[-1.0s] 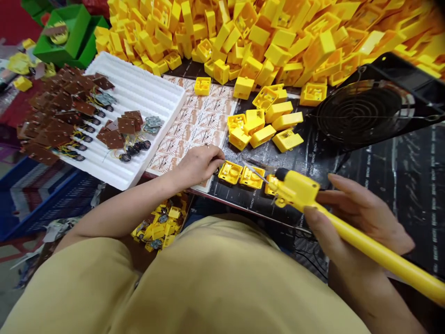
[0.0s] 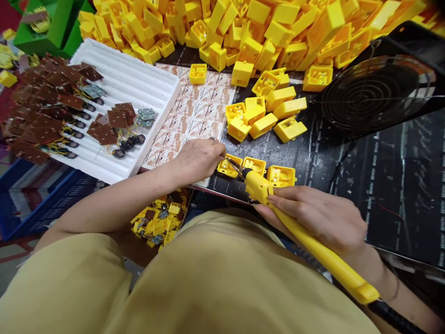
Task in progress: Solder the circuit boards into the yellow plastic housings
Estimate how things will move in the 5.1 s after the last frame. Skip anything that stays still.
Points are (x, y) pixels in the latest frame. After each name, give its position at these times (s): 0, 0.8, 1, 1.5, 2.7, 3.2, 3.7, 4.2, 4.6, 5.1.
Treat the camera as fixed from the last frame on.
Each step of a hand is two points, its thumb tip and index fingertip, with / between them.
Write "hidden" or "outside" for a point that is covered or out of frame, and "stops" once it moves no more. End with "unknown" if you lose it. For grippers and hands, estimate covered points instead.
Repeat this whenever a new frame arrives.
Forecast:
yellow soldering gun: (277, 206) (307, 206) (307, 208) (298, 211) (308, 209) (321, 202) (337, 195) (354, 186) (331, 174) (382, 190)
small wired circuit board: (145, 117) (145, 117) (145, 117) (145, 117) (145, 117) (145, 117) (138, 77) (217, 125) (281, 163) (313, 177)
small wired circuit board: hidden hidden hidden hidden hidden hidden (152, 109) (223, 85) stops
left hand: (220, 157)/(217, 157) (216, 156)/(220, 157) (218, 159)/(219, 161) (215, 165)/(218, 167) (217, 163)/(214, 168) (198, 135)/(198, 141) (141, 70)/(130, 71) unknown
right hand: (261, 208)/(268, 209) (292, 201)/(308, 192) (287, 204)/(307, 206) (289, 207)/(294, 207) (301, 215)/(304, 212) unknown

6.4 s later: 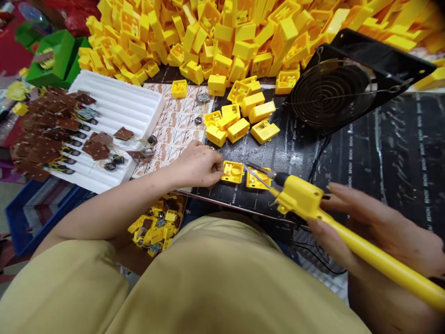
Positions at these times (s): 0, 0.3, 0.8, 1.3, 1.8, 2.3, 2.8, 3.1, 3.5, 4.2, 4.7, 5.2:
yellow soldering gun: hidden (289, 221) (290, 212) (308, 212) (300, 210) (286, 212) (313, 205) (310, 205) (296, 212) (287, 205) (314, 201) (296, 187)
left hand: (217, 172)/(215, 176) (217, 172)/(214, 176) (217, 173)/(215, 176) (217, 174)/(217, 175) (218, 173)/(218, 175) (218, 172)/(217, 175) (218, 172)/(216, 175) (219, 172)/(214, 176) (220, 164)/(220, 167) stops

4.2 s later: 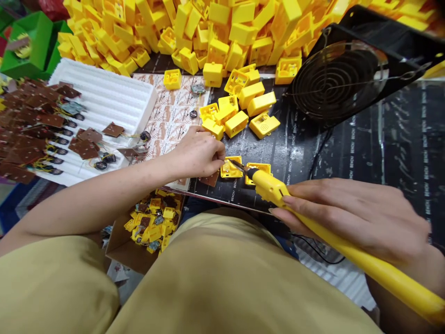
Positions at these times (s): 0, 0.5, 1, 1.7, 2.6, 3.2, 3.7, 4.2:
yellow soldering gun: (291, 204) (320, 200) (300, 185) (281, 170) (291, 153) (333, 179) (324, 207) (318, 230)
yellow plastic housing: (232, 167) (232, 167) (231, 167) (201, 175) (206, 178) (209, 179) stops
yellow plastic housing: (258, 173) (258, 173) (258, 173) (252, 178) (240, 176) (240, 176) (240, 176) (248, 171)
small wired circuit board: (210, 178) (211, 177) (211, 177) hidden hidden (176, 180) hidden hidden
small wired circuit board: (198, 89) (198, 89) (198, 89) (198, 89) (257, 161) (289, 168) (222, 162) hidden
left hand: (219, 161)/(217, 163) (219, 159)/(217, 163) (219, 160)/(218, 160) (202, 159)/(207, 151) (243, 170)/(265, 149) (289, 168)/(289, 165) (227, 167)/(228, 168) (227, 168)/(227, 170)
right hand: (277, 209)/(288, 207) (300, 205)/(304, 200) unknown

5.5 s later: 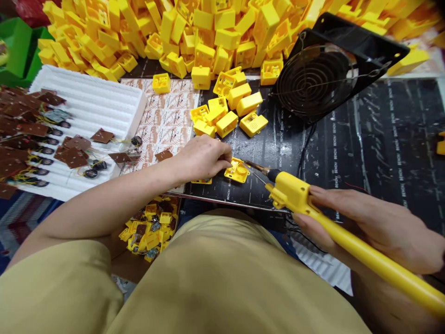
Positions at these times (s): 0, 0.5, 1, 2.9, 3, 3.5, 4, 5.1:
yellow soldering gun: hidden (301, 209) (316, 209) (329, 181) (321, 179) (268, 163) (275, 170) (261, 171)
yellow plastic housing: (227, 123) (227, 123) (227, 123) (227, 123) (229, 124) (241, 175) (252, 177) (252, 184)
yellow plastic housing: (204, 130) (204, 130) (204, 130) (208, 133) (210, 138) (223, 160) (230, 176) (235, 177)
left hand: (224, 162)/(224, 163) (225, 160)/(227, 162) (225, 160)/(226, 162) (216, 138)/(217, 107) (229, 131)/(232, 105) (228, 183)/(230, 148) (226, 187)/(235, 153) (222, 179)/(207, 157)

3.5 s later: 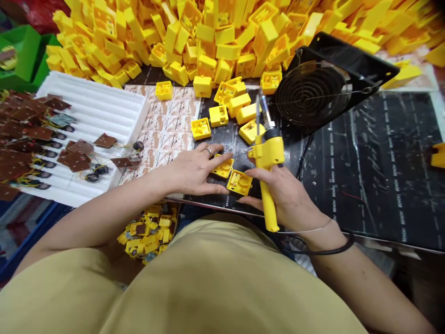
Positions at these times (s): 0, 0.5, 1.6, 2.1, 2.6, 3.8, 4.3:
yellow soldering gun: (266, 172) (273, 179) (259, 179) (268, 176) (265, 177) hidden (265, 225)
yellow plastic housing: (240, 183) (251, 184) (251, 192) (250, 189) (243, 191) (248, 188) (248, 188)
yellow plastic housing: (223, 167) (229, 183) stops
small wired circuit board: (106, 141) (106, 141) (106, 141) (132, 137) (159, 133) (165, 141) (165, 141)
left hand: (227, 190)/(230, 155) (225, 194)/(235, 161) (221, 185)/(208, 163) (118, 138)/(113, 145) (172, 151)/(179, 150) (199, 180)/(200, 181) (196, 179)/(197, 183)
right hand: (240, 196)/(244, 176) (254, 197)/(253, 182) (241, 194)/(235, 180) (243, 192)/(247, 172) (245, 186)/(238, 176) unknown

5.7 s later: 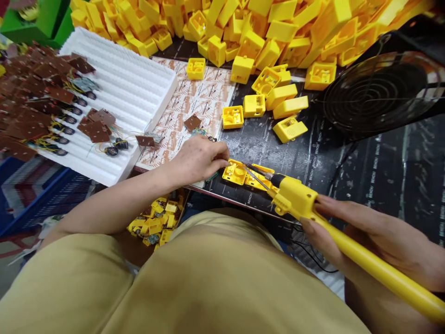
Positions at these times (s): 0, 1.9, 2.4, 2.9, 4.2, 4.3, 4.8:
yellow soldering gun: (314, 215) hidden hidden (379, 202) (312, 178) (339, 192) hidden
yellow plastic housing: (287, 188) (287, 188) (287, 188) (287, 188) (278, 185) stops
small wired circuit board: hidden (207, 170) (207, 170) (207, 170) (218, 180) (214, 171) hidden
small wired circuit board: (193, 122) hidden (197, 137) (197, 135) (219, 138) stops
left hand: (224, 161)/(223, 161) (204, 124)/(202, 125) (196, 133)/(201, 134) (189, 130)/(193, 128) (216, 188)/(222, 180) (235, 172)/(231, 160) (239, 167)/(237, 169)

